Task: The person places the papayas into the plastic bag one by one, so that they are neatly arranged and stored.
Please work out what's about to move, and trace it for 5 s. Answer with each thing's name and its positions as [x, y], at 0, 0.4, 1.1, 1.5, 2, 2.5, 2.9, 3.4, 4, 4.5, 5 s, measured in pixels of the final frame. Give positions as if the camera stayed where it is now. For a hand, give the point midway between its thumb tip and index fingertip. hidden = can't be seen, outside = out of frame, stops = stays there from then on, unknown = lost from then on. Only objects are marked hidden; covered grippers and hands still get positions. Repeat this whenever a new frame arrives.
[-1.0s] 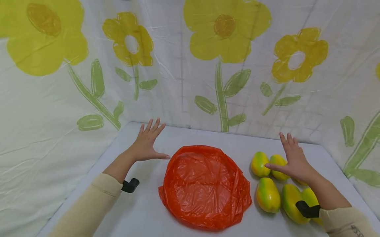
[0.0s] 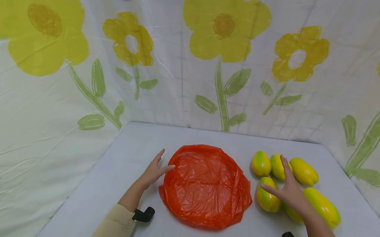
yellow-green papaya: [268, 195] [268, 195] [266, 193] [265, 193] [266, 193] [265, 188] [260, 176] [235, 161] [207, 153] [193, 157] [186, 158]
left hand: [167, 158] [170, 166] stops
right hand: [271, 170] [268, 175] [263, 180] [259, 182] [259, 184] [261, 179] [256, 166] [231, 152] [203, 147] [188, 150] [181, 152]

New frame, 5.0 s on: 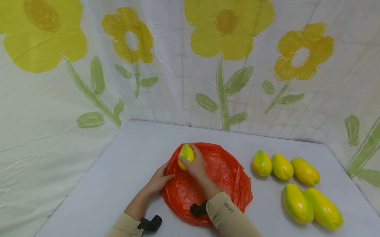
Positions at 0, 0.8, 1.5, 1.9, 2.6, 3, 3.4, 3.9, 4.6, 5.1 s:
yellow-green papaya: [186, 157] [183, 162] [182, 163] [182, 163] stops
right hand: [182, 151] [178, 156] [177, 157] [177, 156] [188, 148] [207, 141] [232, 142] [254, 148] [256, 155] [254, 157]

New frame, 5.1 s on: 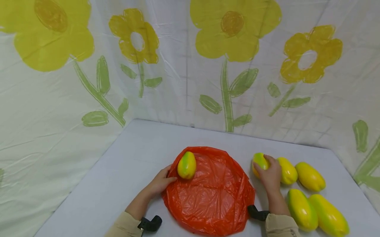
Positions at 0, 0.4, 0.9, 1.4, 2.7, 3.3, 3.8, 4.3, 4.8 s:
yellow-green papaya: [261, 165] [260, 164] [260, 165] [260, 162] [232, 149] [213, 150] [206, 155] [204, 159] [203, 161]
right hand: [258, 160] [257, 160] [259, 161] [258, 159] [230, 146] [211, 148] [204, 152] [201, 156] [201, 157]

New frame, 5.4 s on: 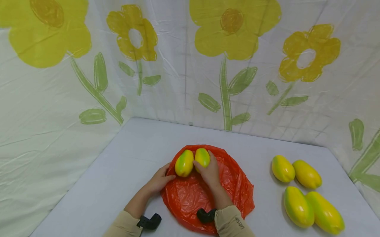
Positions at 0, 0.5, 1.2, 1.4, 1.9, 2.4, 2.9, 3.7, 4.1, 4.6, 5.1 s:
yellow-green papaya: [299, 207] [299, 207] [299, 207] [299, 207] [299, 207] [299, 207] [299, 207] [299, 207] [297, 207] [291, 204] [290, 204]
right hand: [199, 156] [201, 155] [209, 152] [217, 151] [239, 155] [261, 162] [288, 174] [301, 193] [297, 195] [285, 197] [283, 196]

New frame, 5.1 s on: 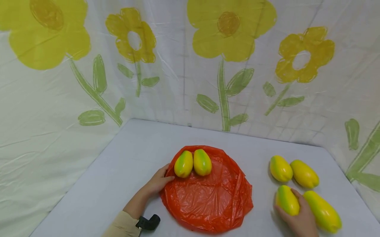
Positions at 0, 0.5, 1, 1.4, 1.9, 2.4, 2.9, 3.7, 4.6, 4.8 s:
yellow-green papaya: [288, 203] [289, 202] [288, 202] [285, 192] [277, 179] [262, 168] [248, 157] [226, 155] [220, 160] [219, 161]
right hand: [282, 195] [283, 196] [283, 195] [280, 185] [273, 172] [258, 162] [244, 152] [221, 150] [215, 155] [215, 157]

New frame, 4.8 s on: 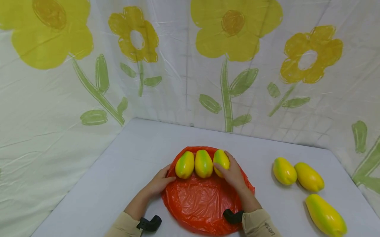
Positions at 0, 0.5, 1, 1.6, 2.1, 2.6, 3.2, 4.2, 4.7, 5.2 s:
yellow-green papaya: [285, 171] [285, 171] [285, 171] [285, 171] [285, 171] [285, 171] [285, 171] [277, 167] stops
right hand: [217, 158] [217, 158] [217, 158] [228, 152] [252, 146] [280, 151] [281, 157] [275, 161] [276, 162] [278, 162]

